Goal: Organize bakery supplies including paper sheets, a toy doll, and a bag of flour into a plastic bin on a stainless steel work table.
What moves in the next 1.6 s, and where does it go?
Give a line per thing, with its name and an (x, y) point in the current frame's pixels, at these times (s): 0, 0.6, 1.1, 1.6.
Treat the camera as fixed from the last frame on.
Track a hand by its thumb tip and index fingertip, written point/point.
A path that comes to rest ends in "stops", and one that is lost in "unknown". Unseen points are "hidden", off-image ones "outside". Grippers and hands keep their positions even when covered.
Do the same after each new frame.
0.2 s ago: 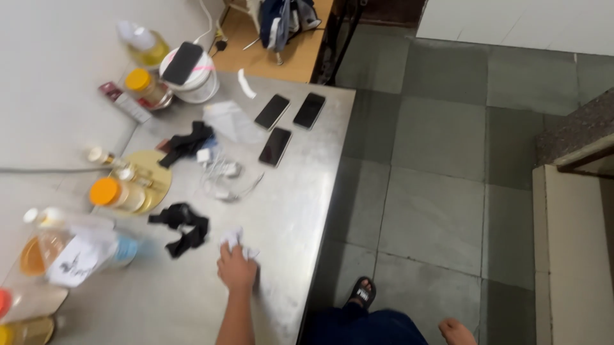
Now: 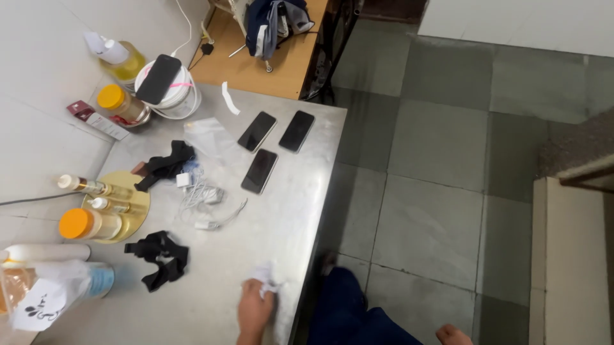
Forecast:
crumpled white paper: (263, 282) (437, 137) (467, 39) outside
left hand: (270, 290)/(263, 281) (464, 126)/(451, 105) (485, 25)/(477, 15) outside
right hand: (432, 327)/(431, 325) (461, 125)/(424, 130) (472, 29)/(460, 41) outside

